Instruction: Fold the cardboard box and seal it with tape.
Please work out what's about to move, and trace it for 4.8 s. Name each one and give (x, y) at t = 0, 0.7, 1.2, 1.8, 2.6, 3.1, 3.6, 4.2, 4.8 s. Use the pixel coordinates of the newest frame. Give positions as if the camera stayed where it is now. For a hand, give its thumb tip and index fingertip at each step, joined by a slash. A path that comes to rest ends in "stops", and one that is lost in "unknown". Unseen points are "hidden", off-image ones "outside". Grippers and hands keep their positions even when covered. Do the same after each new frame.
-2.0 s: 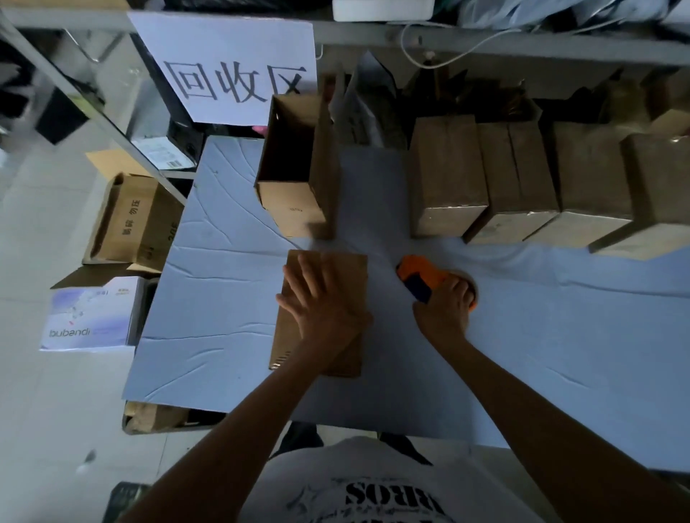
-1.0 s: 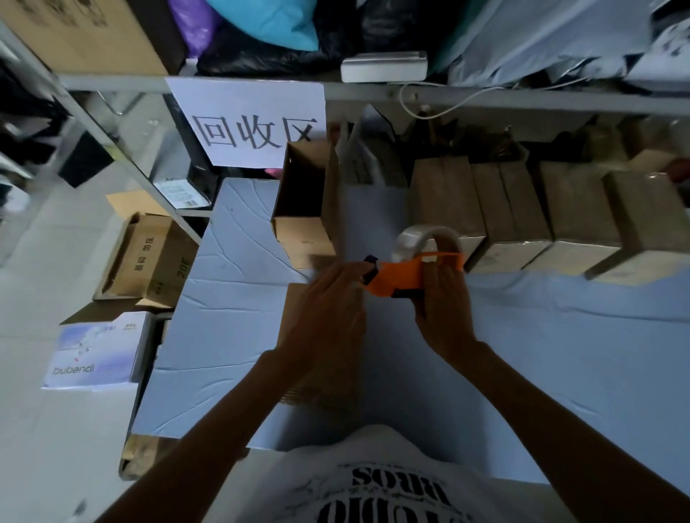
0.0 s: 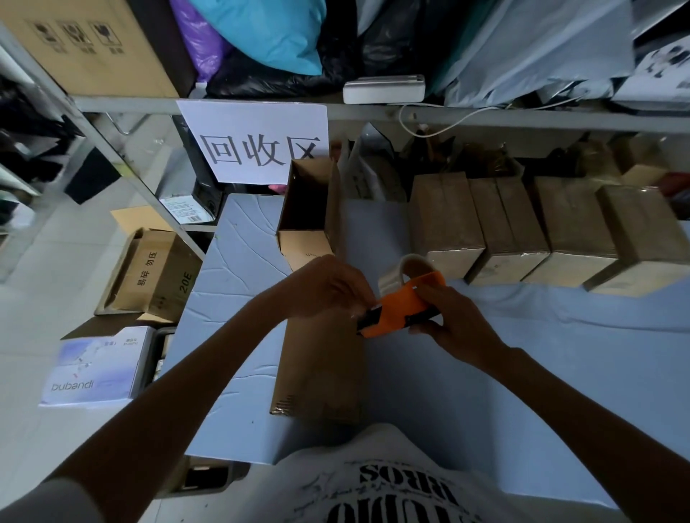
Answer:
orange and blue tape dispenser: (401, 300) (403, 312) (405, 305) (399, 294) (445, 298) (446, 295) (446, 296) (447, 300) (453, 310)
left hand: (361, 306)/(377, 298) (360, 310)/(367, 298) (356, 296)/(359, 297) (348, 286)/(353, 287) (340, 292)/(342, 286) (342, 291)/(334, 268) (347, 294)/(339, 276) (344, 298)/(331, 288) (377, 317)/(318, 282)
right hand: (409, 333)/(404, 289) (407, 345)/(412, 300) (400, 331)/(413, 292) (393, 317)/(402, 284) (440, 319)/(451, 289) (442, 316)/(453, 287) (443, 316)/(454, 287) (443, 321)/(454, 294) (447, 331)/(462, 305)

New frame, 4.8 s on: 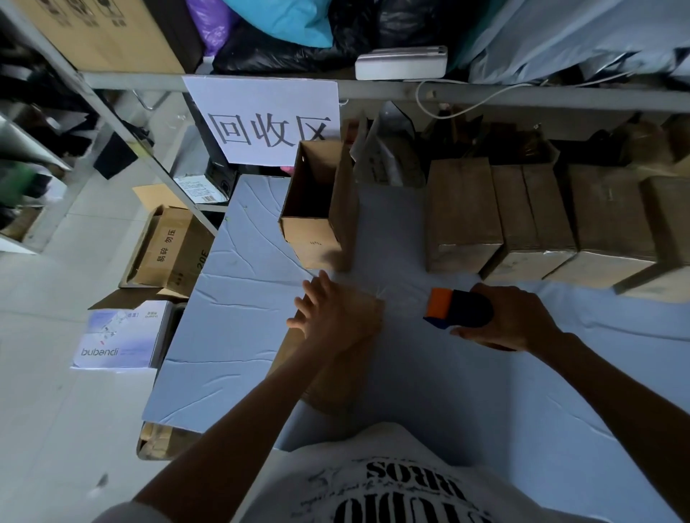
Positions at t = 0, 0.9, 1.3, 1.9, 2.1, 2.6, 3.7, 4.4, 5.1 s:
small closed cardboard box: (331, 347) (342, 353) (317, 345) (319, 345) (319, 348) (313, 345) (333, 319) (361, 317) (354, 316)
orange and blue tape dispenser: (461, 310) (423, 298) (396, 292) (426, 316) (410, 316) (439, 311) (417, 335) stops
left hand: (379, 312)/(321, 272) (342, 297)/(326, 280) (370, 311)/(320, 260) (372, 315)/(319, 260) (373, 314)/(322, 263) (364, 308)/(308, 264) (385, 303)/(308, 249) (347, 282)/(340, 275) (332, 271)/(327, 283)
right hand: (453, 332)/(472, 304) (410, 313)/(434, 293) (380, 303)/(407, 283) (408, 331)/(440, 312) (389, 325)/(409, 303) (437, 336)/(440, 298) (379, 286)/(377, 282) (399, 296)/(407, 286) (389, 284)/(397, 288)

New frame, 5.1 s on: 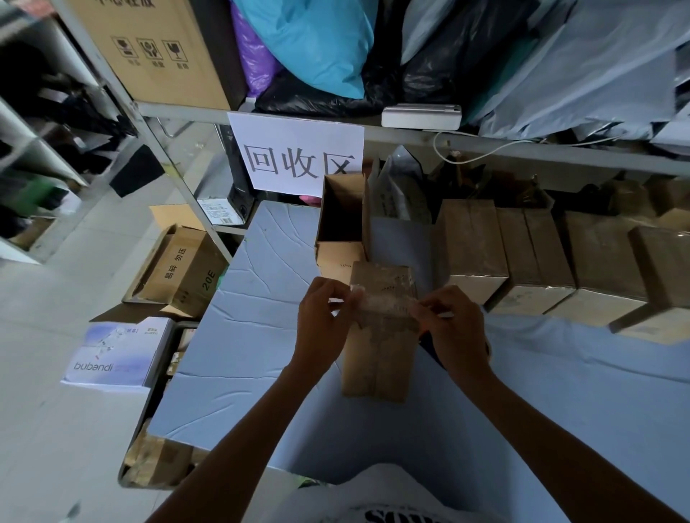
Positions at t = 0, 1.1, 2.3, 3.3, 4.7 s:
small closed cardboard box: (379, 330) (377, 330) (376, 329) (381, 330) (393, 323)
left hand: (358, 289)/(354, 299) (361, 282)/(352, 278) (359, 275)/(352, 269) (372, 283)/(356, 272) (367, 289)/(325, 283)
right hand: (410, 303)/(418, 307) (384, 302)/(407, 297) (379, 291)/(400, 289) (394, 294)/(411, 301) (419, 337)/(442, 287)

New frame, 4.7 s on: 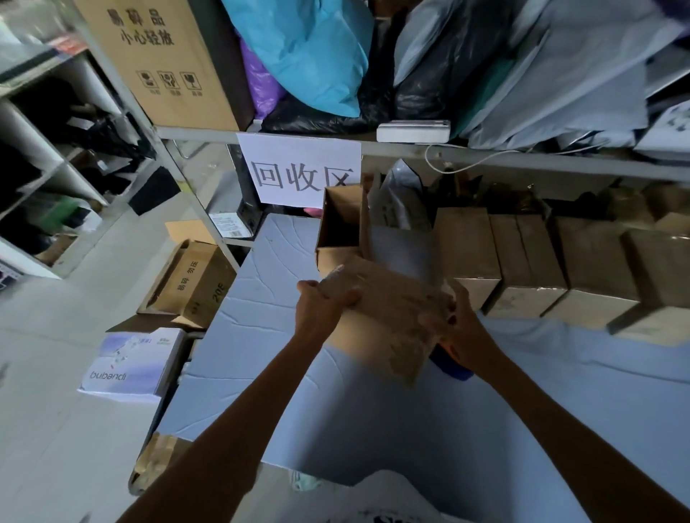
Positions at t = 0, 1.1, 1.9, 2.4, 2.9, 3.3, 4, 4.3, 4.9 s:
small closed cardboard box: (383, 317) (360, 337) (349, 358) (337, 364) (330, 364) stops
orange and blue tape dispenser: (451, 358) (451, 358) (442, 333) (444, 334) (428, 302) (404, 305) (405, 313) (405, 301) (447, 313)
left hand: (361, 289)/(323, 285) (350, 306)/(325, 293) (381, 344)/(341, 305) (380, 369)/(332, 312) (385, 319)/(390, 290) (376, 311)/(376, 298) (362, 309)/(367, 302) (369, 302)/(368, 303) (349, 297)/(347, 298)
right hand: (407, 331)/(432, 286) (373, 344)/(396, 310) (434, 359)/(457, 338) (439, 351)/(435, 329) (424, 337)/(435, 306) (410, 335)/(415, 292) (409, 344)/(415, 308) (401, 330)/(414, 302) (440, 339)/(458, 314)

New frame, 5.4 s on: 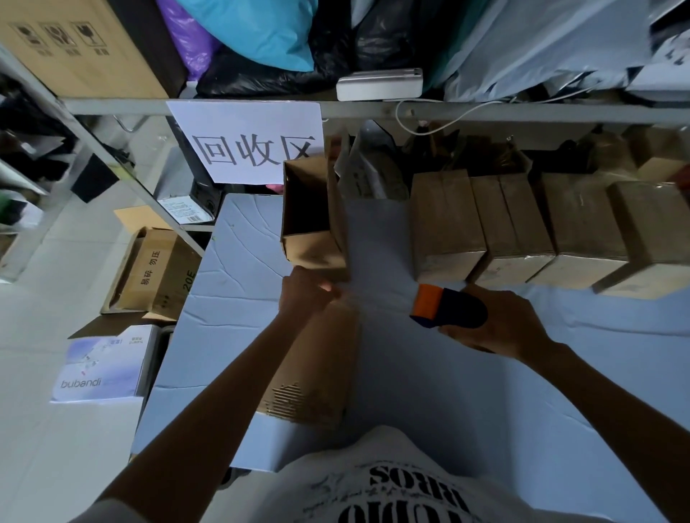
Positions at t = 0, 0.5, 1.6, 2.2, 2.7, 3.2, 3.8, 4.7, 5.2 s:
small closed cardboard box: (313, 362) (313, 362) (312, 365) (347, 368) (336, 367) (321, 359) stops
orange and blue tape dispenser: (451, 308) (445, 306) (436, 322) (428, 340) (384, 338) (381, 333) (406, 351) (408, 364) (436, 342)
left hand: (337, 289)/(333, 285) (334, 297)/(333, 293) (354, 313)/(298, 289) (358, 317)/(327, 299) (380, 339)/(324, 282) (366, 344)/(318, 278) (359, 341)/(316, 274) (371, 338)/(331, 287) (369, 338)/(325, 280)
right hand: (441, 330)/(460, 303) (439, 332)/(457, 304) (432, 341)/(448, 314) (417, 341)/(437, 313) (381, 327)/(408, 298) (378, 312)/(406, 278) (401, 338)/(425, 314) (400, 365)/(419, 334) (439, 348)/(443, 313)

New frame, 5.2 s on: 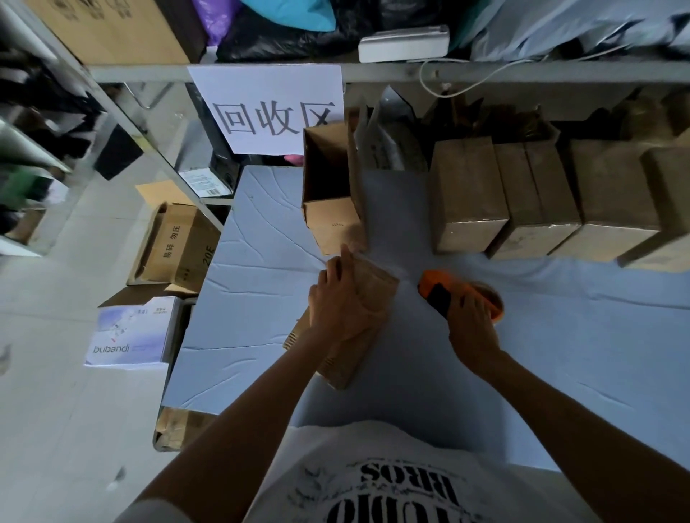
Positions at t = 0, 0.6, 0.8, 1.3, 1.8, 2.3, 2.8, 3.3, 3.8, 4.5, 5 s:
small closed cardboard box: (343, 320) (349, 315) (345, 309) (364, 299) (369, 280) stops
orange and blue tape dispenser: (458, 297) (428, 294) stops
left hand: (388, 301)/(345, 245) (398, 302)/(333, 242) (398, 295)/(325, 236) (355, 257)/(333, 238) (351, 256)/(341, 245) (345, 250)/(346, 244) (345, 242)/(343, 235) (346, 234)/(341, 239) (340, 249)/(337, 255) (341, 245)/(325, 229) (355, 233)/(334, 226)
right hand: (456, 314)/(462, 281) (400, 280)/(397, 266) (393, 265)/(386, 255) (401, 258)/(411, 241) (406, 266)/(413, 251) (395, 268)/(400, 259) (398, 254)/(401, 244) (404, 245)/(406, 247) (395, 252)/(398, 256) (394, 247)/(407, 231) (386, 239)/(410, 230)

